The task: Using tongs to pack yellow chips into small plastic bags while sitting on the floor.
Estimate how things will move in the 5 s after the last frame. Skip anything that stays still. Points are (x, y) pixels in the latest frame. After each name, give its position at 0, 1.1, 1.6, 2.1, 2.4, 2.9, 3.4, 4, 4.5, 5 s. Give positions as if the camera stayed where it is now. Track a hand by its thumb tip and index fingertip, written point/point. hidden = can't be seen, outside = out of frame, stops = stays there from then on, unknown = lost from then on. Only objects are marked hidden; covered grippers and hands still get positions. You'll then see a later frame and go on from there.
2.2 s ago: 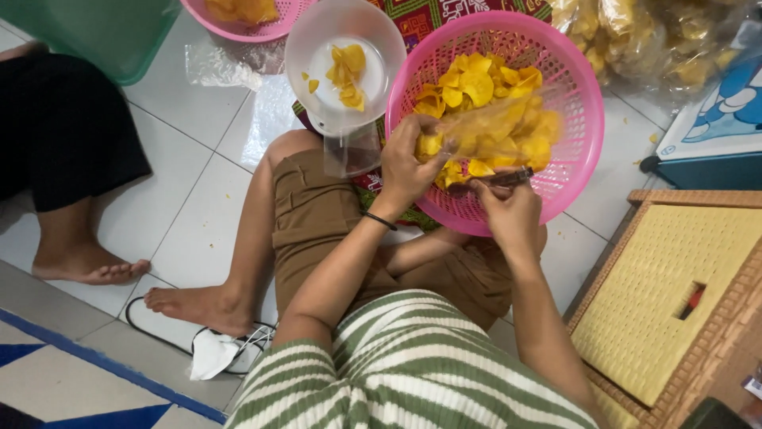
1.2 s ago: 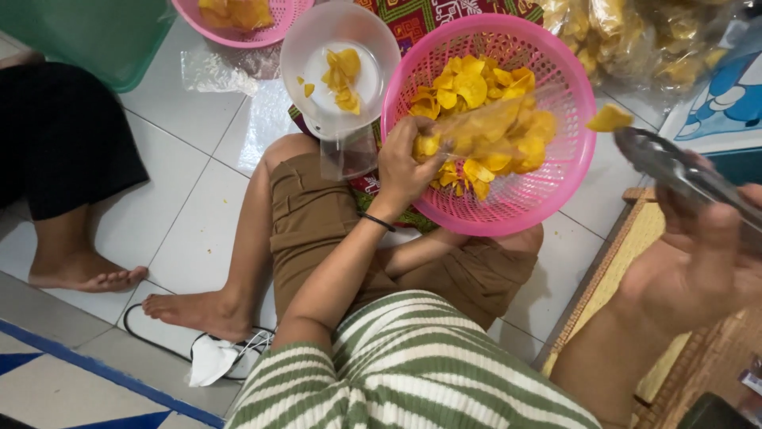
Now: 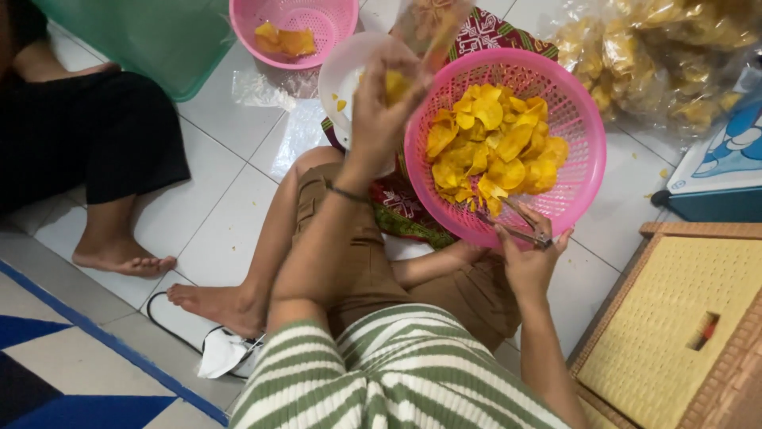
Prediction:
metal tongs: (518, 224) (558, 233) (533, 225) (521, 227) (519, 222) (528, 227) (531, 233) (584, 225) (573, 216) (618, 186)
small plastic bag of chips: (419, 54) (457, 206) (505, 202) (495, 201) (494, 195) (503, 202) (503, 207) (575, 203) (524, 172) (506, 183)
small plastic bag of chips: (379, 117) (379, 117) (379, 117) (379, 117) (379, 117) (329, 40) (319, 44) stops
left hand: (429, 83)/(421, 74) (438, 192)/(433, 154) (348, 146)/(342, 142) (349, 143)/(345, 146) (364, 158)/(381, 165) outside (299, 83)/(306, 89) (316, 164)/(311, 153) (507, 189)/(500, 127) (476, 181)/(485, 174)
right hand: (496, 228)/(521, 210) (531, 233)/(554, 219) (516, 221)/(533, 212) (504, 223)/(519, 214) (506, 221)/(519, 206) (514, 227)/(527, 211) (512, 231)/(528, 215) (563, 225)/(592, 219) (542, 205)/(562, 199) (589, 192)/(627, 175)

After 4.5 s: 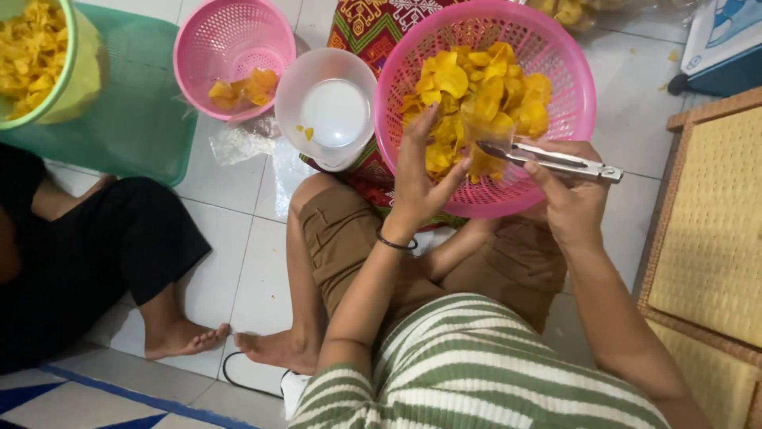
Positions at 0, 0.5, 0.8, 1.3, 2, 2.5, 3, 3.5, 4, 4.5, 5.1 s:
metal tongs: (552, 161) (596, 104) (565, 72) (655, 91) (596, 175) (653, 146) (620, 173) (600, 179) (578, 172) (595, 172) (570, 161)
small plastic bag of chips: (482, 137) (465, 159) (466, 162) (468, 159) (473, 157) (481, 131) (435, 174) (431, 176) (433, 158) (308, 79) (308, 115)
left hand: (473, 161)/(437, 105) (436, 169)/(440, 160) (440, 175)/(452, 166) (461, 176)/(477, 169) (471, 172)/(477, 160) (475, 115)/(477, 106) (385, 235)/(396, 221) (440, 236)/(378, 177) (411, 163)/(413, 136) (234, 64)/(243, 33) (264, 128)/(228, 121)
right hand: (516, 162)/(535, 147) (567, 122)/(600, 89) (547, 94)/(555, 57) (646, 108)/(687, 72) (547, 191)/(567, 159) (624, 165)/(678, 132) (588, 184)/(619, 156) (570, 192)/(600, 162) (558, 193)/(583, 160) (569, 188)/(599, 158) (553, 179)/(577, 147)

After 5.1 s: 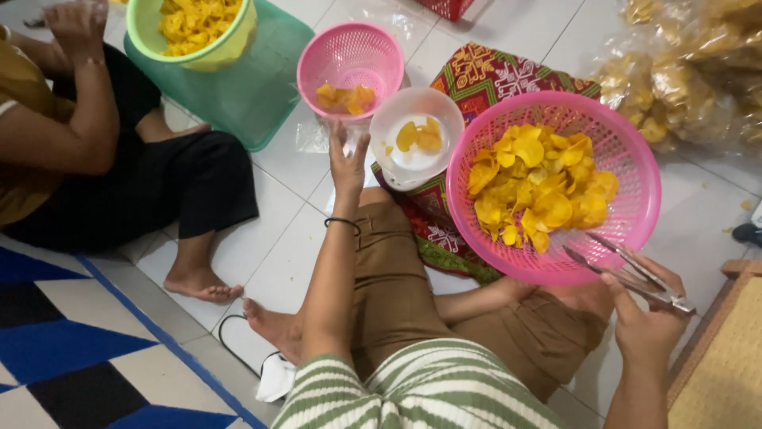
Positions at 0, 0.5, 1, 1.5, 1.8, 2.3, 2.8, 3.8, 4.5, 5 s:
metal tongs: (631, 273) (589, 266) (564, 260) (563, 255) (546, 261) (543, 269) (542, 265) (566, 284) (578, 184) (529, 221)
small plastic bag of chips: (418, 136) (418, 136) (418, 136) (418, 136) (418, 136) (361, 105) (352, 88) (371, 92) stops
left hand: (369, 137)/(340, 121) (384, 186)/(379, 179) (389, 192)/(386, 189) (383, 182)/(381, 179) (330, 174)/(345, 176) (341, 28)/(349, 34) (345, 91)/(348, 89) (503, 267)/(508, 211) (459, 236)/(457, 229) (469, 246)/(471, 242)
right hand: (609, 283)/(643, 263) (563, 270)/(590, 250) (544, 263)/(564, 240) (540, 262)/(567, 239) (521, 271)/(555, 246) (525, 276)/(554, 247) (525, 272)/(555, 246) (581, 323)/(571, 270) (564, 200)/(589, 198) (534, 232)/(546, 232)

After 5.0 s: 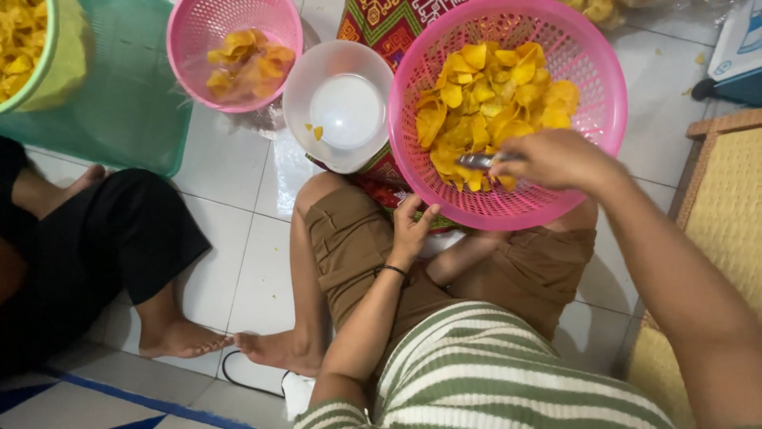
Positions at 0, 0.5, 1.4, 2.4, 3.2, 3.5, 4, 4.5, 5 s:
metal tongs: (488, 160) (480, 160) (474, 159) (501, 152) (554, 141) (544, 146) (510, 177) (484, 175) (480, 168)
left hand: (438, 207)/(437, 201) (436, 205)/(438, 204) (436, 197)/(442, 209) (528, 387)/(533, 383) outside outside (435, 207)/(433, 242) (450, 204)/(453, 230) (445, 202)/(452, 225)
right hand: (497, 171)/(509, 163) (488, 170)/(492, 158) (481, 164)/(490, 168) (513, 164)/(524, 161) (557, 152)/(585, 148) (547, 158)/(578, 151) (519, 183)/(531, 179) (501, 180)/(508, 182) (496, 171)/(503, 180)

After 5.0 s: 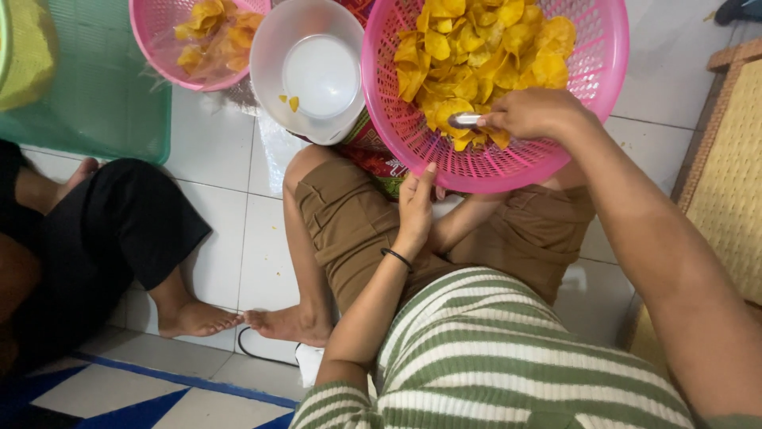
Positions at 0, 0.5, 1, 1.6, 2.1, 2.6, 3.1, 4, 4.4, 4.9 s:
metal tongs: (469, 120) (470, 116) (468, 112) (570, 62) (518, 89) (491, 117) (493, 127) (518, 52) (498, 90) (632, 33)
left hand: (431, 163)/(442, 188) (428, 159)/(439, 180) (430, 161)/(440, 183) (428, 163)/(441, 173) (428, 164)/(441, 171) (432, 166)/(444, 173) (431, 166)/(443, 169) (430, 167)/(442, 173) (426, 162)/(435, 165) (388, 168)/(389, 167)
right hand: (486, 121)/(497, 131) (483, 118)/(503, 129) (478, 112)/(491, 111) (583, 74)/(617, 67) (537, 96)/(561, 77) (501, 126)/(530, 105) (508, 134)/(519, 111) (524, 66)/(561, 54) (501, 102)/(534, 82) (638, 67)/(646, 67)

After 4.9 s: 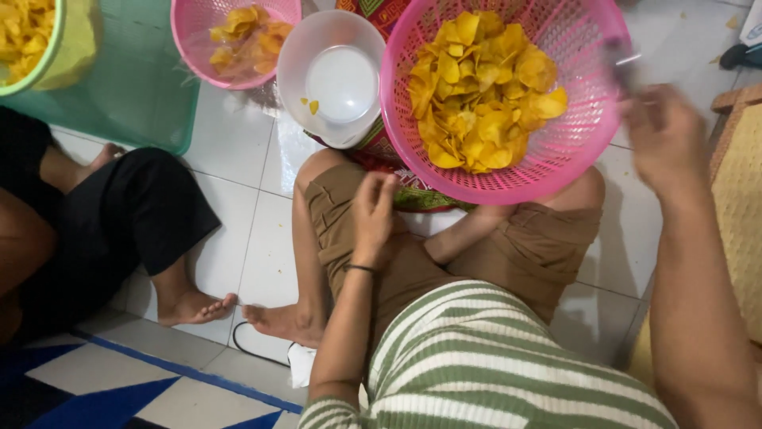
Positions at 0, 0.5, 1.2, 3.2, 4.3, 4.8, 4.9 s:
metal tongs: (624, 72) hidden hidden (620, 104) hidden (618, 47) (668, 40)
empty clear plastic bag: hidden hidden hidden (564, 147) (443, 150) (438, 158) (449, 155)
left hand: (390, 181)/(392, 181) (354, 188)/(328, 170) (346, 183)/(328, 172) (536, 185)/(539, 172) (382, 150)/(393, 147) (405, 164)/(412, 160) (422, 160)/(429, 155)
right hand: (629, 103)/(637, 103) (585, 84)/(588, 89) (574, 99)/(576, 91) (588, 152)/(572, 119) unknown

